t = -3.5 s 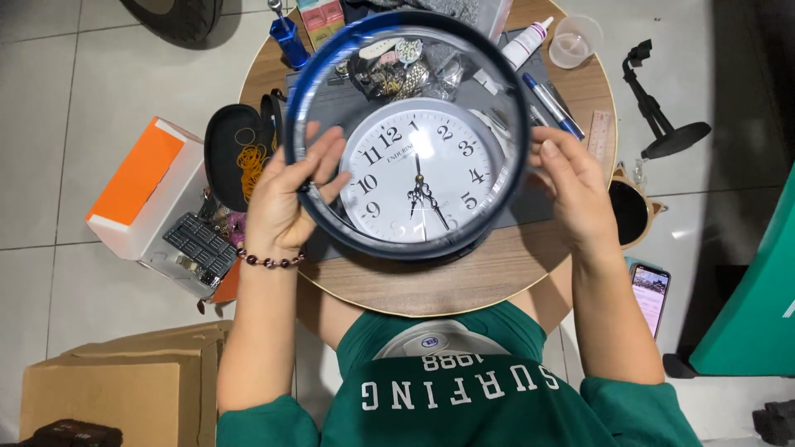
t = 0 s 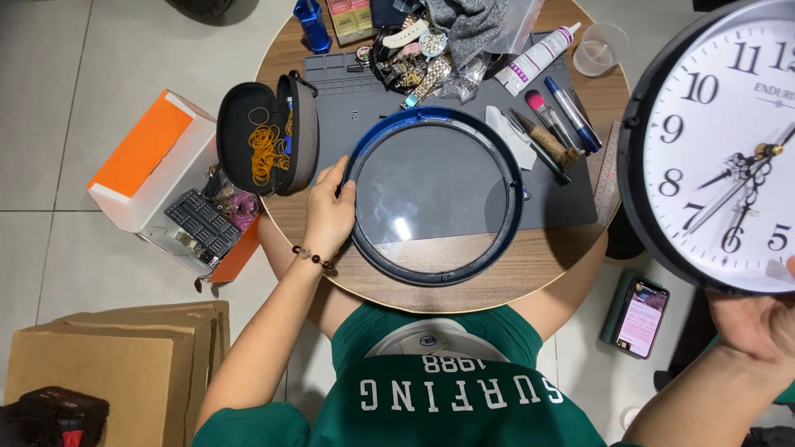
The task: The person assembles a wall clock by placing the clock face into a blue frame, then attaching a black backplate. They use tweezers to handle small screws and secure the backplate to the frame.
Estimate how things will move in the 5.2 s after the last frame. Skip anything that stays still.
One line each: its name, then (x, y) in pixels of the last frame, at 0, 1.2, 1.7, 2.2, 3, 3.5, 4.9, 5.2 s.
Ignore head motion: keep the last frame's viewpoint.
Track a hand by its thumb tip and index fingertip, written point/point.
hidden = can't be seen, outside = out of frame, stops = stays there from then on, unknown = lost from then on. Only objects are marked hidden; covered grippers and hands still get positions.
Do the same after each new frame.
blue clock frame with glass: (432, 196) (399, 83) stops
white clock face with black back: (755, 151) (578, 77) (521, 129) (459, 133) (528, 97) (403, 187) (482, 198) (438, 188)
left hand: (350, 182)/(346, 156) (416, 146)/(412, 116) (461, 127)/(452, 64) (369, 138)/(362, 110) (345, 161)/(348, 148) (358, 148)/(355, 116) (342, 147)/(352, 139) (376, 166)/(380, 145)
right hand: (791, 261)/(768, 201) (599, 158)/(605, 135) (542, 200)/(576, 138) (491, 221)/(485, 175) (588, 138)/(597, 93) (452, 270)/(439, 185) (574, 203)/(567, 174) (540, 220)/(536, 195)

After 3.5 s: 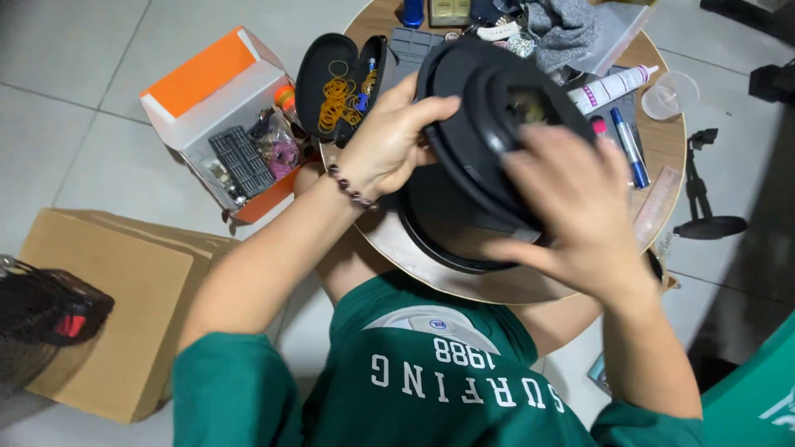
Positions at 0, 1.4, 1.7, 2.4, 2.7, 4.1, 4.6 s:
white clock face with black back: (507, 137) (539, 219) (503, 212) (496, 210) (506, 227) (485, 191) (485, 186)
left hand: (457, 101)/(457, 75) (421, 108)/(431, 104) (448, 134)/(452, 118) (452, 119)/(453, 102) (460, 149)/(463, 119) (448, 109)/(443, 90) (449, 104)/(445, 84)
right hand: (520, 230)/(529, 150) (618, 219)/(615, 194) (580, 229)/(577, 208) (567, 237)/(591, 199) (573, 249)/(584, 223) (555, 202)/(573, 172) (555, 197)/(574, 166)

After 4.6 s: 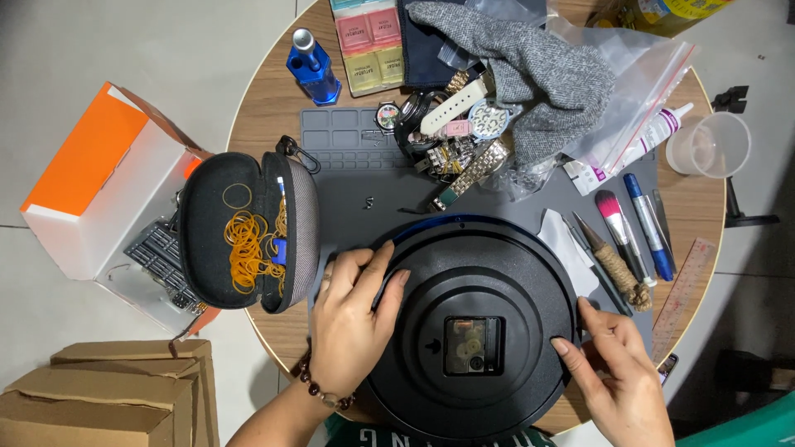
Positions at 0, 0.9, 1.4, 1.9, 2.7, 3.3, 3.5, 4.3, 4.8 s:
slim dark precision screwdriver: (601, 273) (601, 273) (601, 273) (601, 273) (601, 273) (601, 273) (611, 280) (658, 299) (680, 241)
tiny screw: (370, 199) (370, 199) (370, 199) hidden hidden hidden hidden (472, 255) (463, 235)
left hand: (401, 275)/(390, 243) (405, 270)/(394, 242) (494, 379)/(482, 310) (389, 246)/(397, 239) (375, 201)/(368, 199) (371, 202)/(367, 194) (370, 199)/(367, 194) (469, 263)/(473, 269) (460, 242)/(468, 242)
right hand: (563, 353)/(584, 300) (550, 340)/(568, 294) (554, 340)/(566, 293) (562, 345)/(571, 307) (667, 354)/(682, 340) (666, 334)/(680, 324) (644, 331)/(666, 321) (727, 338)/(736, 335) (707, 254)/(766, 239)

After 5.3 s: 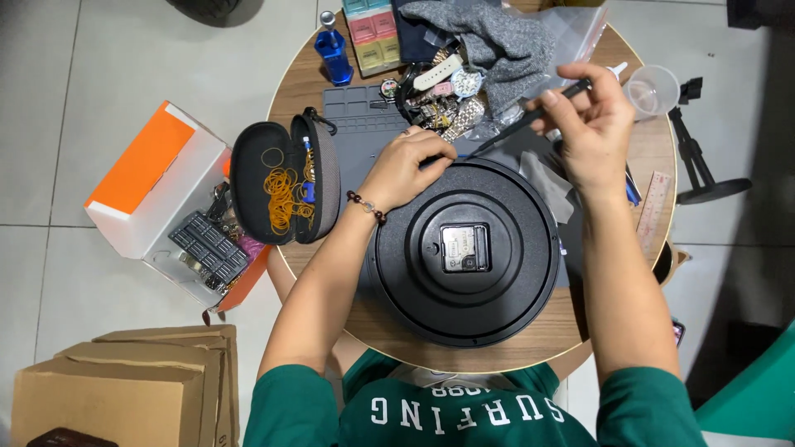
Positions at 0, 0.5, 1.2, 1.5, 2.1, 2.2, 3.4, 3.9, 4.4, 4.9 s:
slim dark precision screwdriver: (530, 117) (544, 124) (546, 120) (558, 116) (536, 115) (525, 115) (467, 131) (462, 130) (469, 120) (467, 122)
left hand: (447, 158)/(452, 160) (452, 160)/(454, 163) (444, 218)/(472, 188) (499, 337)/(516, 287) (484, 341)/(484, 293) (467, 351)/(466, 289) (436, 344)/(431, 280) (430, 324)/(421, 268) (466, 144)/(468, 134) (460, 149)/(463, 133)
right hand: (547, 94)/(560, 75) (565, 103)/(581, 88) (572, 100)/(585, 87) (582, 96)/(603, 74) (566, 99)/(577, 79) (549, 99)/(560, 76) (470, 122)/(471, 91) (478, 118)/(460, 74) (467, 122)/(504, 121) (462, 123)/(498, 110)

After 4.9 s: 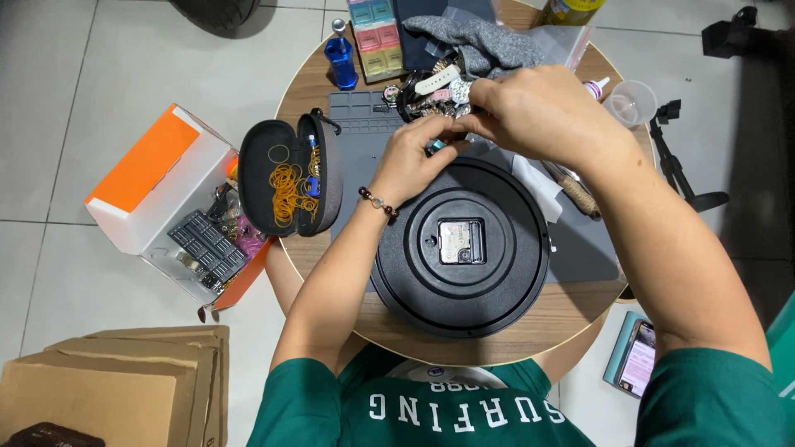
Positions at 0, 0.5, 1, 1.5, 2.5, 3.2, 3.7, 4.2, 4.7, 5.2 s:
slim dark precision screwdriver: (465, 124) (468, 126) (467, 127) (467, 128) (470, 128) (483, 134) (458, 130) (453, 138) (458, 137) (452, 142)
left hand: (459, 146)/(461, 131) (460, 147)/(458, 136) (458, 144)/(464, 134) (460, 147)/(466, 136) (467, 141)/(467, 138) (471, 152)/(480, 135) (437, 195)/(436, 174) (434, 194)/(437, 175) stops
right hand: (462, 120)/(494, 110) (466, 129)/(490, 118) (467, 119)/(478, 113) (470, 124)/(486, 116) (470, 118)/(494, 116) (481, 129)/(522, 130) (466, 111)/(477, 101) (449, 124)/(487, 109) (451, 114)/(496, 111) (453, 131)/(486, 118)

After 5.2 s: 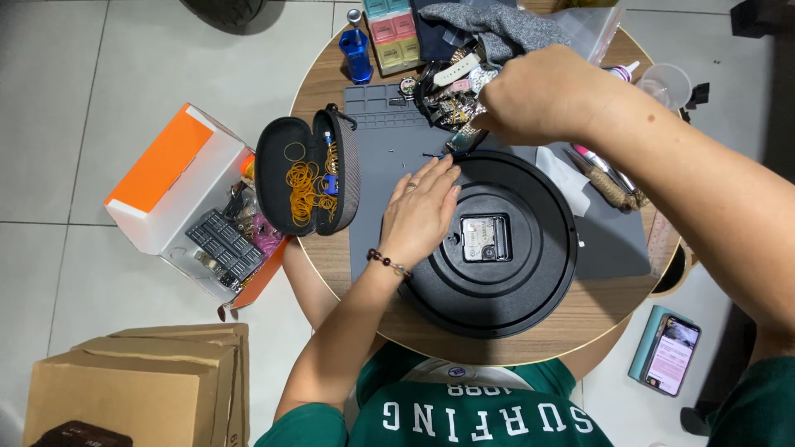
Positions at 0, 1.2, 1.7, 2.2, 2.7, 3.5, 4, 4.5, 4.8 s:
slim dark precision screwdriver: (477, 138) (483, 138) (710, 111) (648, 217) (624, 235) (637, 233) (637, 229) (624, 230) (627, 237)
tiny screw: (391, 151) hidden hidden hidden hidden hidden (420, 263) (365, 252) hidden
left hand: (454, 191)/(458, 171) (392, 145)/(402, 143) (385, 141)/(397, 143) (378, 149)/(383, 151) (393, 149)/(388, 153) (391, 143)/(389, 143) (415, 266)/(415, 264) (359, 260)/(361, 256) (350, 268)/(358, 267)
right hand: (478, 126)/(512, 112) (502, 122)/(511, 117) (716, 99)/(723, 133) (689, 221)/(681, 226) (662, 244)/(647, 239) (671, 241)/(656, 236) (669, 240)/(659, 243) (655, 241)/(651, 247) (648, 257)/(629, 262)

